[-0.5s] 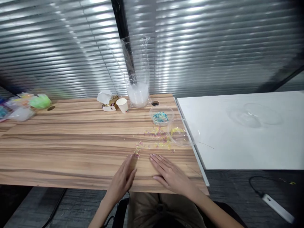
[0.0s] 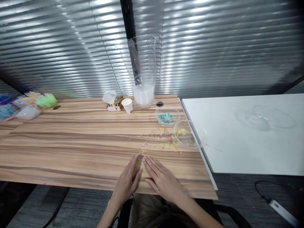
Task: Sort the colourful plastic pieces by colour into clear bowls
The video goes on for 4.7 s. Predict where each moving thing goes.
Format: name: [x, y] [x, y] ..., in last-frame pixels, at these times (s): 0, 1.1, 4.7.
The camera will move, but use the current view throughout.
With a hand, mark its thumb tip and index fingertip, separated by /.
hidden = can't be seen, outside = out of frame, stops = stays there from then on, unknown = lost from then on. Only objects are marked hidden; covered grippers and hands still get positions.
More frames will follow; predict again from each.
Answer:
bunch of small yellow plastic pieces: [143, 165] [153, 167] [179, 205]
left hand: [140, 172]/[138, 157] [142, 182]/[147, 168] [162, 213]/[180, 208]
right hand: [147, 178]/[143, 162] [210, 152]/[206, 139] unknown

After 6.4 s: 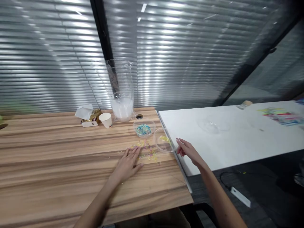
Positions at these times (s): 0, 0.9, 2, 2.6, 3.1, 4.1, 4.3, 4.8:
left hand: [143, 165]/[142, 148] [140, 158]/[141, 159] [132, 154]/[133, 156] [139, 157]/[139, 160] [136, 158]/[137, 161] [136, 156]/[137, 159] [137, 155]/[137, 160] [145, 152]/[146, 156]
right hand: [177, 141]/[174, 141] [163, 166]/[158, 163] [162, 167]/[157, 164] [162, 165]/[159, 164] [157, 160]/[155, 161] [158, 160]/[157, 164] [158, 159]/[157, 164] [171, 160]/[169, 163]

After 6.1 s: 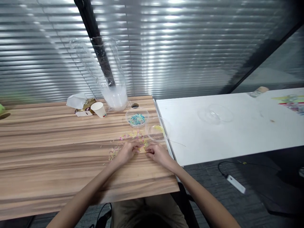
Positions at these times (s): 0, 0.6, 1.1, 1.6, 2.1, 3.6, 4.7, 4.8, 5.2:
left hand: [135, 149]/[141, 150] [136, 148]/[140, 149] [137, 147]/[142, 146] [143, 146]/[145, 148] [141, 146]/[145, 147] [143, 147]/[145, 146] [139, 149]/[143, 149] stops
right hand: [149, 153]/[146, 156] [150, 151]/[148, 153] [149, 150]/[146, 153] [148, 150]/[145, 152] [160, 150]/[153, 151] [148, 148]/[144, 148] [159, 150]/[155, 150] [162, 147]/[158, 148] [162, 130]/[160, 130]

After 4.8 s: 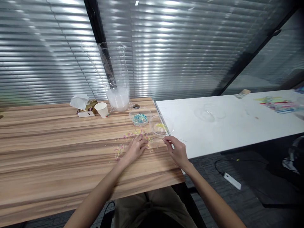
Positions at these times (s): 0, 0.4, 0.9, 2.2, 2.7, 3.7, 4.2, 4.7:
left hand: [146, 146]/[148, 145] [145, 145]/[147, 147] [145, 138]/[146, 141] [130, 140]/[134, 138] [129, 140]/[131, 141] [126, 139]/[129, 138] [120, 134]/[122, 134] [115, 131]/[115, 131]
right hand: [167, 141]/[163, 141] [165, 125]/[163, 126] [173, 137]/[170, 133] [139, 141]/[137, 144] [139, 142]/[137, 146] [142, 142]/[140, 146] stops

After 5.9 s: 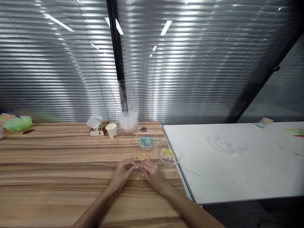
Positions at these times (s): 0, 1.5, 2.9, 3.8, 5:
left hand: [139, 166]/[138, 170] [130, 158]/[133, 157] [130, 160]/[131, 161] [118, 150]/[117, 152] [169, 148]/[170, 151]
right hand: [140, 167]/[135, 170] [135, 157]/[131, 159] [135, 157]/[132, 160] [137, 159]/[133, 161] [178, 149]/[176, 151]

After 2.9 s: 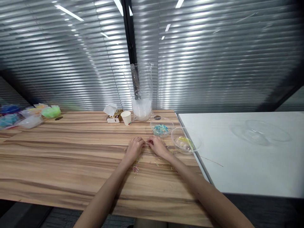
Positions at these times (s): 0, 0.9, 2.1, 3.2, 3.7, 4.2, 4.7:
left hand: [144, 145]/[145, 146] [132, 135]/[131, 137] [185, 135]/[187, 137] [165, 176]/[167, 157] [163, 177]/[166, 157] [162, 171]/[164, 158] [163, 173]/[167, 165]
right hand: [149, 143]/[147, 145] [151, 144]/[148, 146] [197, 136]/[194, 138] [168, 186]/[163, 164] [171, 172]/[165, 158] [166, 159]/[163, 160] [168, 158]/[167, 160]

